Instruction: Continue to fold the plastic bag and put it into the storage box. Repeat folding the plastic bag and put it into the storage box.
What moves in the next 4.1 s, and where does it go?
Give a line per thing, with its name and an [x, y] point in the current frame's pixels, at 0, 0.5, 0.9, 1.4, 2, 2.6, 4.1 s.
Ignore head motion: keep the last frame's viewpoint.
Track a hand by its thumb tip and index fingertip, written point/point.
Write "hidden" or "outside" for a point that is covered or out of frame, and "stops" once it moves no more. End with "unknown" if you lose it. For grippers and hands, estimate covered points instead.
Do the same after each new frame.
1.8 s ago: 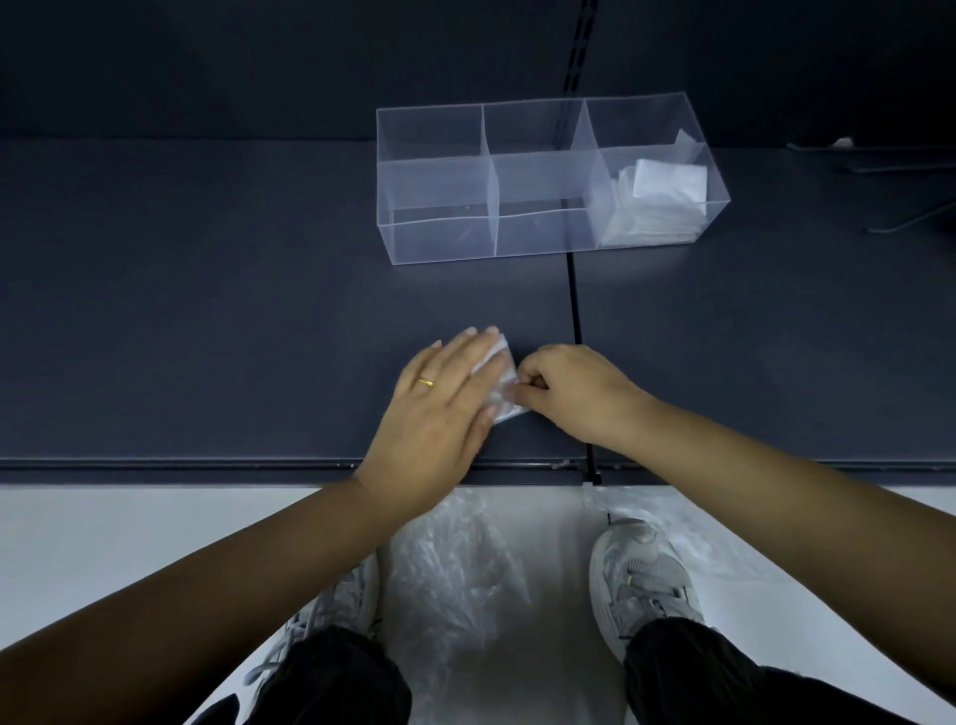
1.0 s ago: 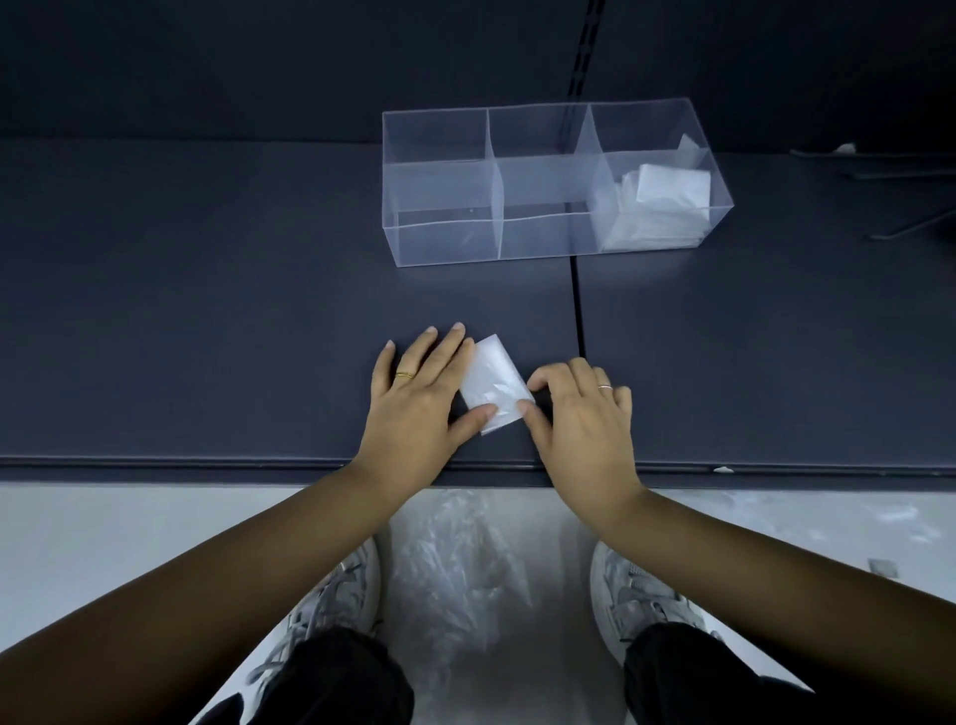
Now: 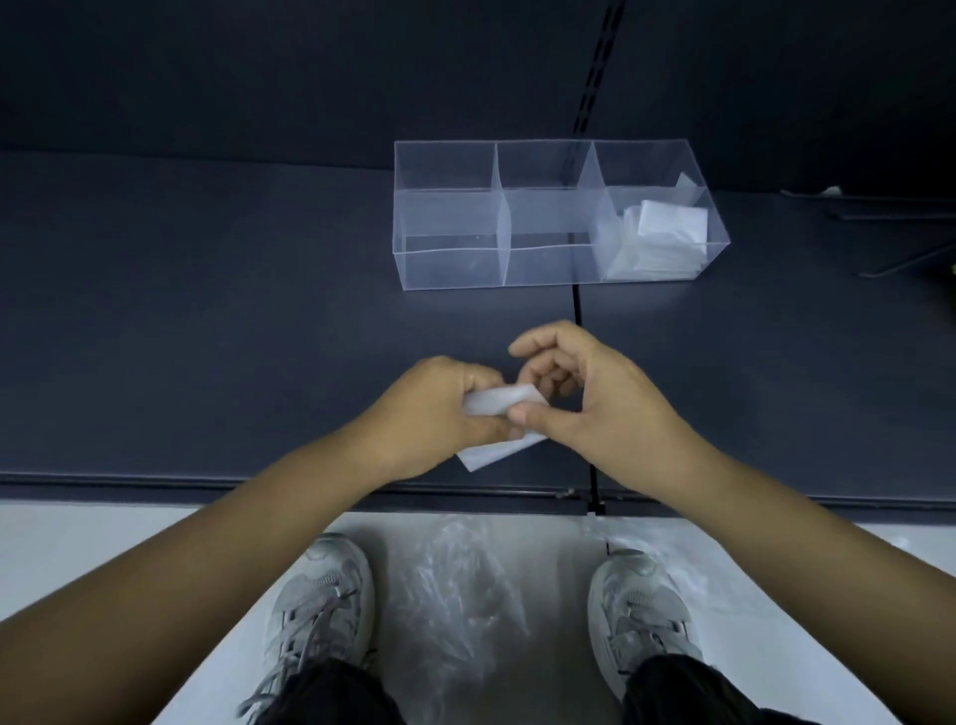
folded translucent plastic bag: [500, 425] [549, 222] [558, 243] [564, 256] stops
clear plastic bag with handles: [710, 561] [710, 561] [710, 561] [710, 561] [724, 566] [558, 393] [521, 460]
left hand: [527, 431]/[498, 427] [492, 444]/[487, 393] [485, 451]/[479, 407] [492, 459]/[472, 401] [512, 462]/[500, 400] [450, 378]/[450, 385] [458, 338]/[414, 364]
right hand: [512, 411]/[515, 383] [575, 210]/[584, 208] [589, 213]/[614, 182] [721, 586]/[762, 551] [785, 466]/[784, 509] [723, 315]/[739, 305] [698, 310]/[683, 332]

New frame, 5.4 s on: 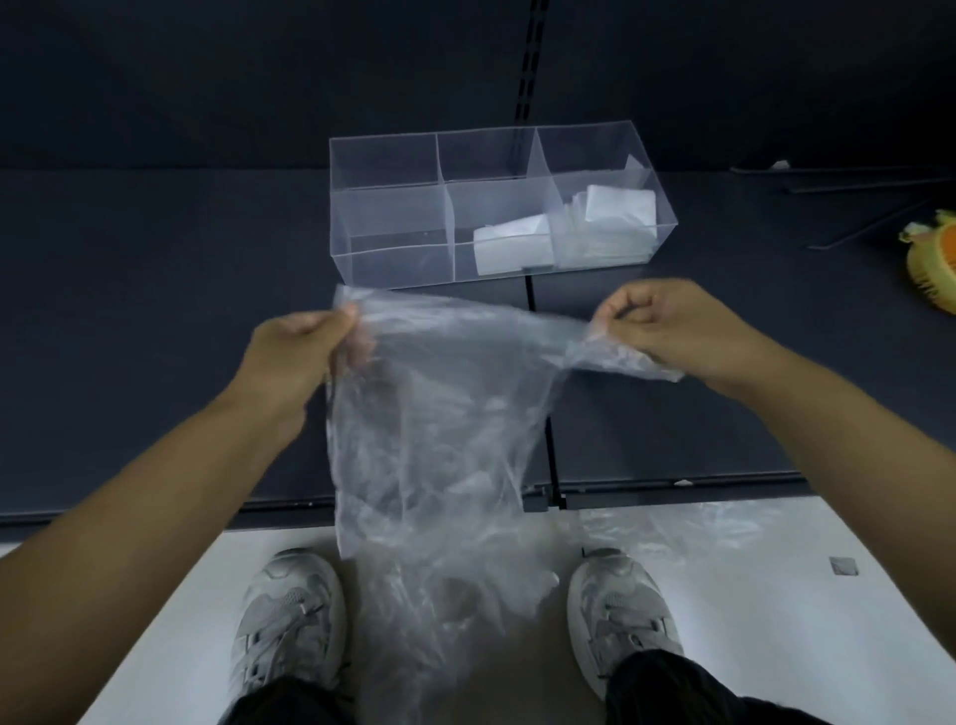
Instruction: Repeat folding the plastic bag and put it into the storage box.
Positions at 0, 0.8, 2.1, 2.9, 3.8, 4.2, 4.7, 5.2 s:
clear plastic bag with handles: [441, 411] [422, 430] [442, 395] [470, 394] [465, 394] [467, 396] [477, 393] [469, 402]
left hand: [356, 301]/[369, 333] [328, 323]/[334, 334] [358, 465]/[359, 484] [378, 479]/[383, 505] [355, 484]/[361, 501] [353, 483]/[358, 503] [364, 486]/[365, 515] [402, 396]/[406, 368]
right hand: [586, 330]/[594, 338] [608, 318]/[637, 345] [583, 483]/[585, 504] [712, 400]/[693, 412] [716, 439]/[697, 457] [675, 472]/[695, 484] [697, 441]/[697, 427] [519, 401]/[516, 350]

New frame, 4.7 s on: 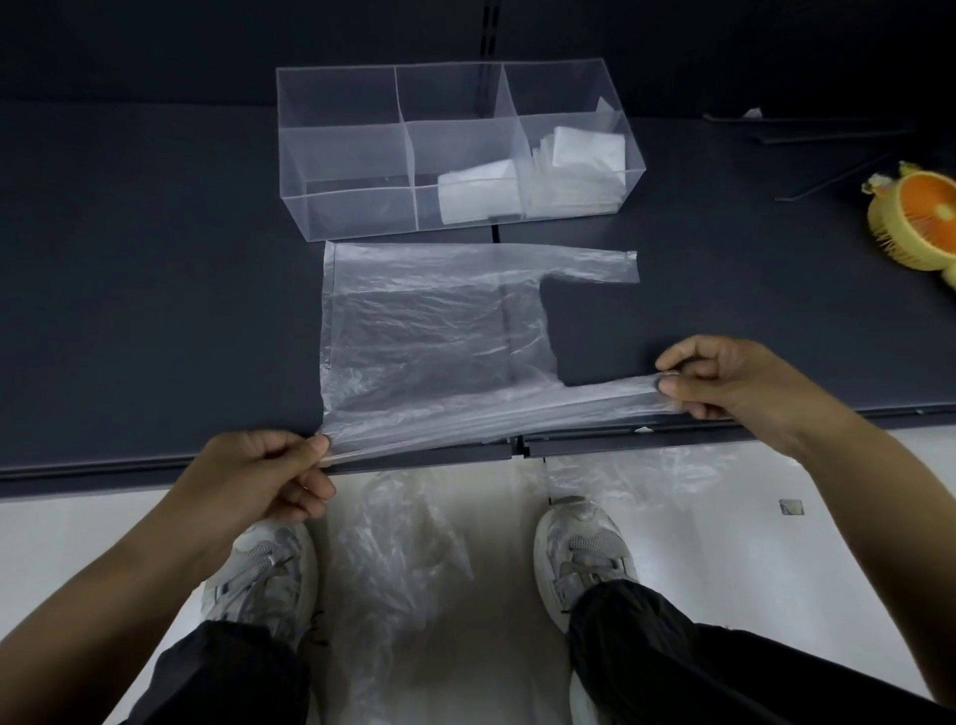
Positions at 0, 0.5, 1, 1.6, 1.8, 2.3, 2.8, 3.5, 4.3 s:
clear plastic bag with handles: [441, 344] [430, 351] [445, 357] [446, 354] [444, 349] [414, 360] [387, 342] [391, 336] [398, 336]
left hand: [326, 438]/[328, 467] [361, 345]/[366, 318] [384, 364]/[350, 295] [373, 322]/[338, 250] [398, 409]/[379, 322] [343, 468]/[363, 462] [258, 316]/[268, 324] [347, 371]/[315, 313] [360, 394]/[289, 303]
right hand: [657, 389]/[658, 376] [482, 349]/[479, 298] [526, 349]/[583, 290] [617, 280]/[662, 240] [566, 309]/[606, 249] [541, 434]/[543, 436] [597, 276]/[599, 291] [545, 257]/[553, 227] [560, 293]/[590, 238]

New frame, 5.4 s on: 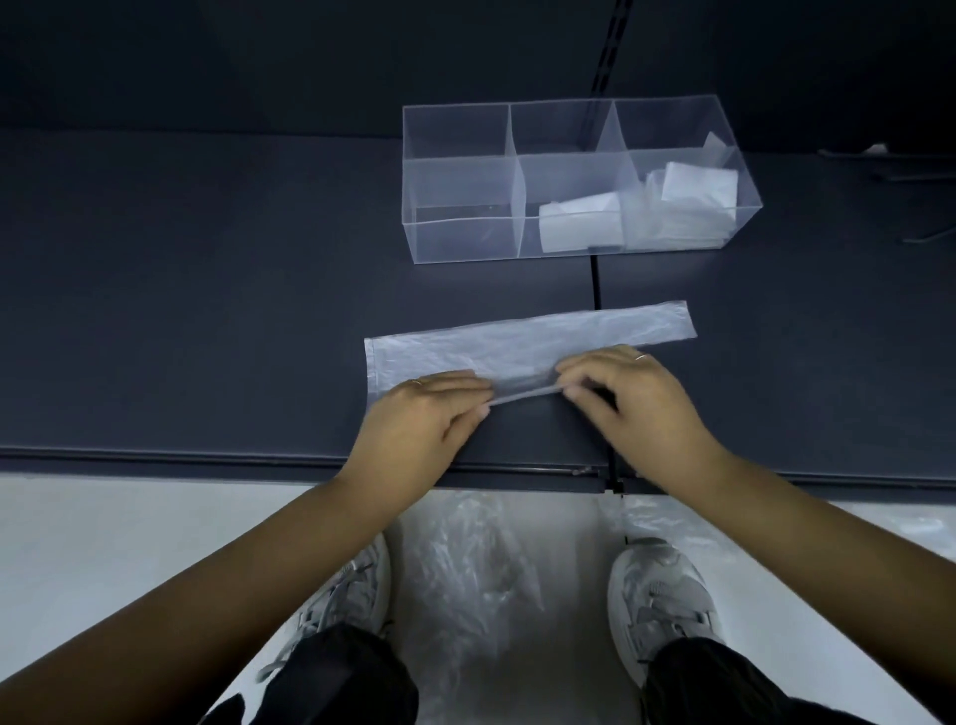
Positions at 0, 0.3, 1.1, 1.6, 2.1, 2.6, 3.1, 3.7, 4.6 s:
clear plastic bag with handles: [500, 356] [494, 353] [539, 334] [526, 345] [533, 352] [555, 398] [541, 370] [541, 383] [517, 358]
left hand: [480, 408]/[489, 394] [395, 359]/[402, 361] [496, 421]/[456, 347] [493, 423]/[454, 349] [477, 409]/[466, 337] [684, 505]/[688, 414] [528, 325]/[561, 329] [519, 352]/[526, 319] [524, 358]/[525, 388]
right hand: [568, 389]/[561, 388] [575, 327]/[577, 346] [463, 388]/[457, 325] [640, 351]/[655, 293] [678, 354]/[692, 360] [680, 483]/[679, 462] [576, 400]/[572, 403] [585, 397]/[583, 383] [543, 374]/[544, 363]

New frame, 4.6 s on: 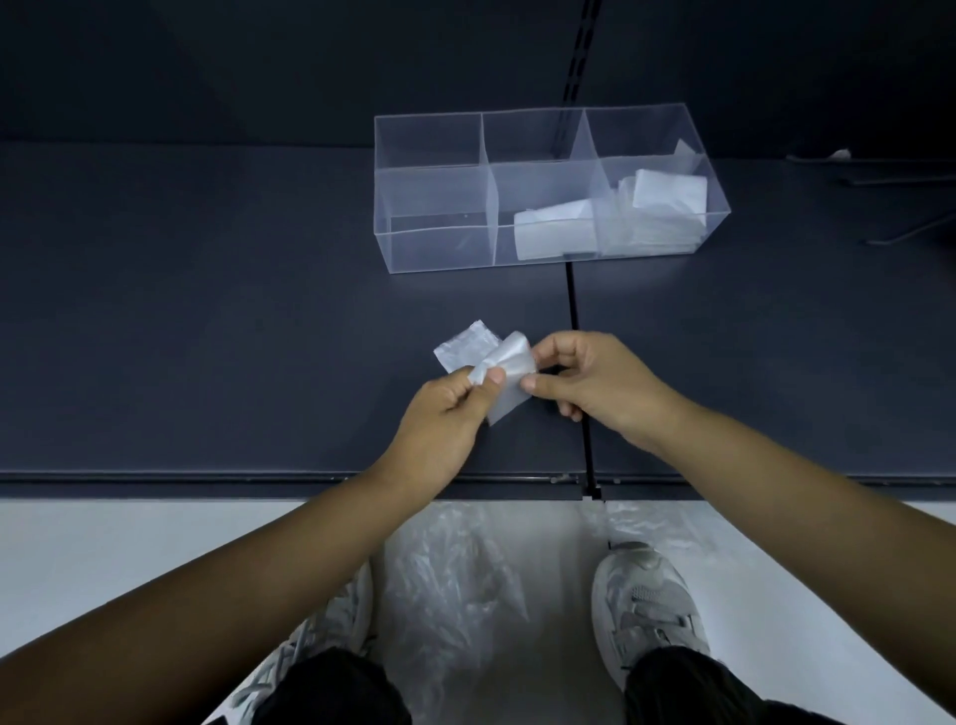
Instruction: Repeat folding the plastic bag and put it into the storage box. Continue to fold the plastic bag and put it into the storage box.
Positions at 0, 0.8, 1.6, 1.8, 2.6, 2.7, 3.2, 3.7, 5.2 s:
clear plastic bag with handles: [493, 366] [489, 371] [482, 369] [481, 379] [571, 197] [553, 192] [545, 208] stops
clear plastic bag with handles: [665, 523] [665, 523] [665, 523] [665, 523] [665, 523] [665, 523] [665, 523] [665, 523] [520, 368]
left hand: [499, 366]/[503, 396] [476, 387]/[458, 330] [494, 404]/[438, 329] [491, 396]/[434, 336] [480, 385]/[485, 383] [490, 427]/[490, 394] [491, 445]/[482, 391] [497, 443]/[480, 382] [440, 372]/[444, 369]
right hand: [520, 382]/[520, 371] [500, 356]/[507, 365] [495, 384]/[512, 379] [500, 385]/[509, 378] [596, 179]/[611, 185] [580, 173]/[593, 173] [586, 179]/[618, 136] [718, 536]/[802, 505] [635, 326]/[636, 374]

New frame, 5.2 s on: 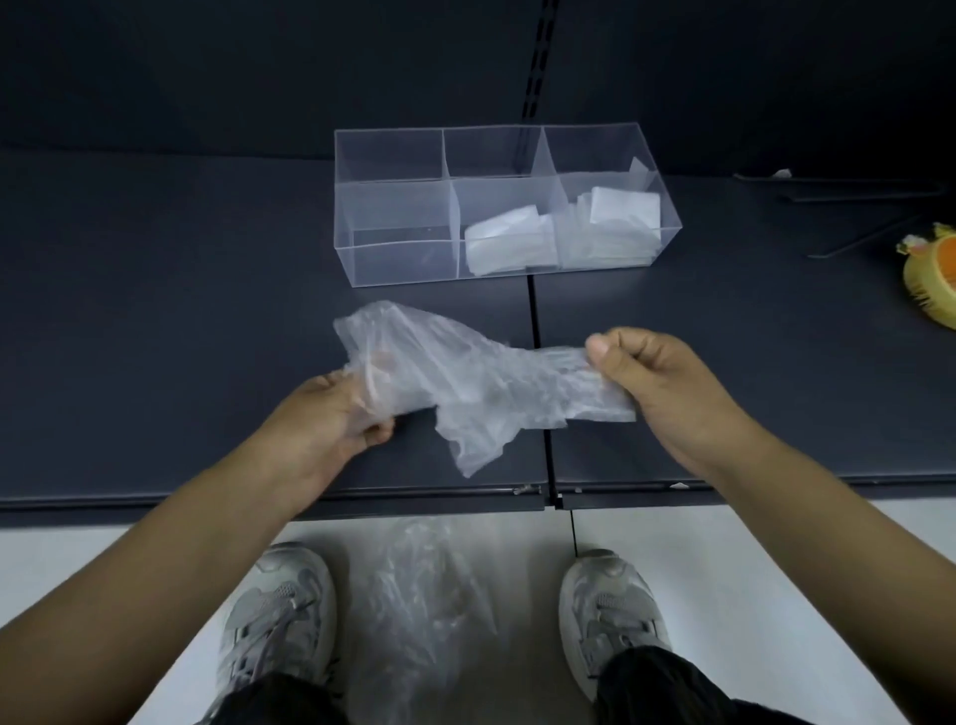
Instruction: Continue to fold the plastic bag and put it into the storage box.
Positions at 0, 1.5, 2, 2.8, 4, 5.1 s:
clear plastic bag with handles: [478, 381] [536, 425] [437, 422] [428, 393] [427, 364] [485, 396]
left hand: [400, 386]/[403, 383] [408, 361]/[403, 364] [365, 321]/[367, 337] [337, 316]/[339, 327] [309, 415]/[313, 427] [410, 376]/[380, 305]
right hand: [588, 338]/[592, 385] [613, 279]/[612, 307] [584, 339]/[592, 337] [632, 325]/[643, 340] [625, 397]/[633, 444] [564, 339]/[589, 294]

